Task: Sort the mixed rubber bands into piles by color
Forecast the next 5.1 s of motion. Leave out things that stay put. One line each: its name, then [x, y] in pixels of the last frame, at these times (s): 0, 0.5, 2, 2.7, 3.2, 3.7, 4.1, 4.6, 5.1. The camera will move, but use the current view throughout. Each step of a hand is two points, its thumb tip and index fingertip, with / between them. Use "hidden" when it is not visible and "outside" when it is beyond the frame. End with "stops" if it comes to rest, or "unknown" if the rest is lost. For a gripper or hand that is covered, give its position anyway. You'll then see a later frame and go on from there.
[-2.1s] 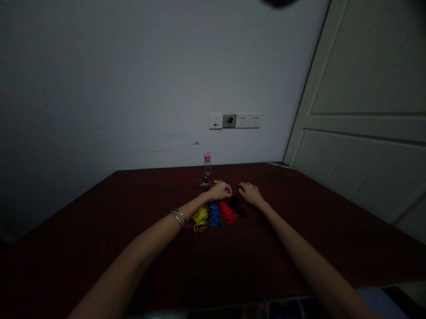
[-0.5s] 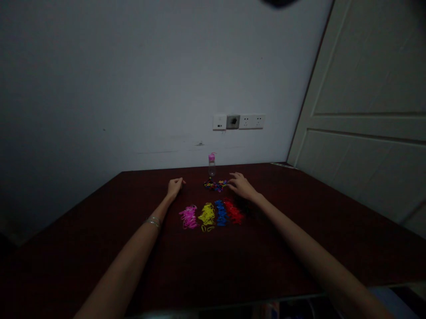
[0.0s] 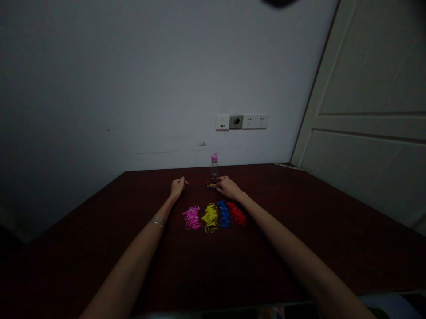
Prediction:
black rubber band: [216, 184] [216, 185] [242, 196] hidden hidden hidden hidden hidden hidden
red rubber band: hidden hidden hidden hidden hidden hidden [213, 189] [224, 193] [232, 197]
left hand: [184, 177]/[187, 184] [185, 177]/[188, 184] [186, 179]/[188, 185] [188, 182]/[189, 180] [210, 189]/[212, 188] unknown
right hand: [216, 189]/[215, 189] [217, 189]/[217, 191] [246, 194]/[245, 196] [252, 194]/[249, 193] stops

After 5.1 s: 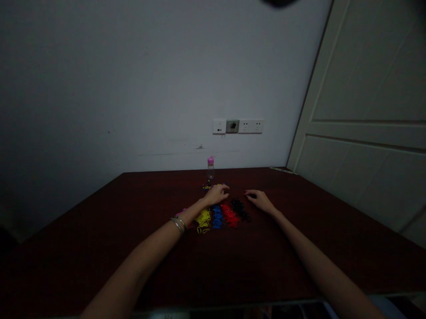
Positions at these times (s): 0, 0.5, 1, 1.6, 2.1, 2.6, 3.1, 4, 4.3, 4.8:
yellow rubber band: hidden hidden hidden [223, 188] [226, 189] [203, 197] [207, 209] hidden hidden hidden
left hand: [227, 195]/[229, 190] [184, 181]/[184, 181] [178, 181]/[179, 182] [180, 183]/[181, 183] [180, 183]/[181, 183] [180, 184]/[181, 184] [181, 183]/[182, 184] [190, 186]/[191, 187] [205, 189]/[207, 187] [209, 191]/[210, 191]
right hand: [248, 196]/[244, 196] [248, 197]/[244, 195] [243, 193]/[239, 192] [226, 190]/[224, 188] [229, 189]/[228, 189] [206, 197]/[205, 199] [211, 201]/[207, 203] [246, 192]/[243, 188] stops

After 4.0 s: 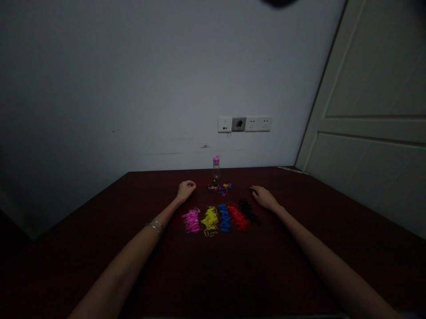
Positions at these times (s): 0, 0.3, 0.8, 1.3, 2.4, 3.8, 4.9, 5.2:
red rubber band: hidden hidden [215, 189] [216, 189] [229, 200] hidden hidden hidden
left hand: [195, 186]/[196, 186] [211, 188]/[213, 186] [214, 190]/[215, 191] [215, 190]/[215, 191] [227, 198]/[228, 199] [199, 181]/[198, 186] stops
right hand: [253, 192]/[250, 188] [253, 193]/[250, 188] [253, 192]/[249, 188] [253, 192]/[249, 188] [253, 192]/[249, 188] [237, 190]/[233, 186] [232, 187]/[232, 186] [232, 186]/[232, 186]

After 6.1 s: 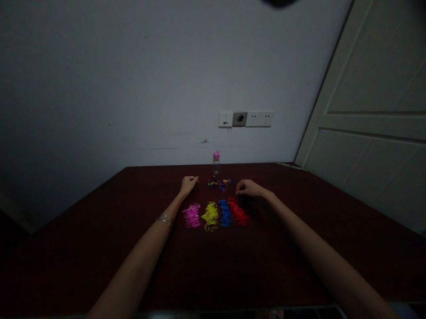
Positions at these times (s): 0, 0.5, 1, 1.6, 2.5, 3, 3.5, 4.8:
blue rubber band: [236, 194] [235, 192] [222, 197] hidden hidden hidden hidden hidden
black rubber band: hidden hidden hidden hidden [211, 183] [213, 180] [236, 187] hidden
left hand: [198, 177]/[198, 183] [198, 177]/[198, 183] [198, 177]/[198, 183] [202, 182]/[201, 183] [211, 185]/[212, 186] [212, 179]/[212, 181] [235, 186]/[235, 188] [178, 173]/[182, 181]
right hand: [238, 194]/[237, 194] [237, 191]/[236, 194] [222, 195]/[222, 196] [249, 188]/[245, 187] stops

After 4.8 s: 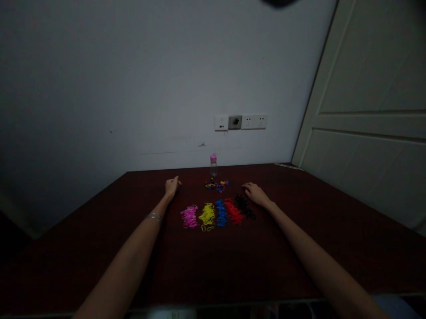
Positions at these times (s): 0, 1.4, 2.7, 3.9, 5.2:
left hand: [177, 176]/[181, 184] [183, 177]/[183, 186] [202, 188]/[203, 187] [208, 188]/[210, 189] [187, 179]/[190, 179]
right hand: [246, 190]/[242, 187] [223, 185]/[222, 185] [248, 191]/[245, 189] stops

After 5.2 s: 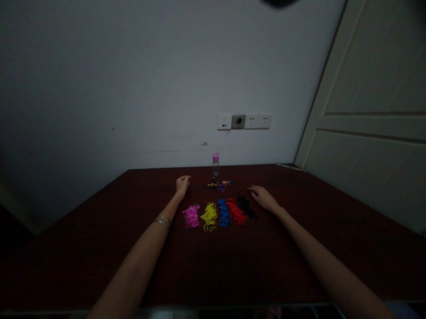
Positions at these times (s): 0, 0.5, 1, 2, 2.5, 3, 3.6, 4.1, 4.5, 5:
blue rubber band: hidden hidden [225, 188] [226, 188] [221, 196] [222, 201] hidden hidden hidden hidden
left hand: [189, 177]/[191, 178] [186, 176]/[188, 176] [187, 177]/[189, 176] [187, 179]/[190, 177] [188, 180]/[190, 178] [189, 181]/[191, 178] [206, 185]/[208, 183] [215, 193]/[216, 192] [216, 192]/[218, 193] [212, 189]/[214, 189]
right hand: [251, 193]/[247, 189] [248, 188]/[245, 187] [227, 190]/[224, 187] [227, 188]/[225, 190] [223, 196]/[222, 199] [228, 193]/[223, 195] [251, 190]/[247, 186] stops

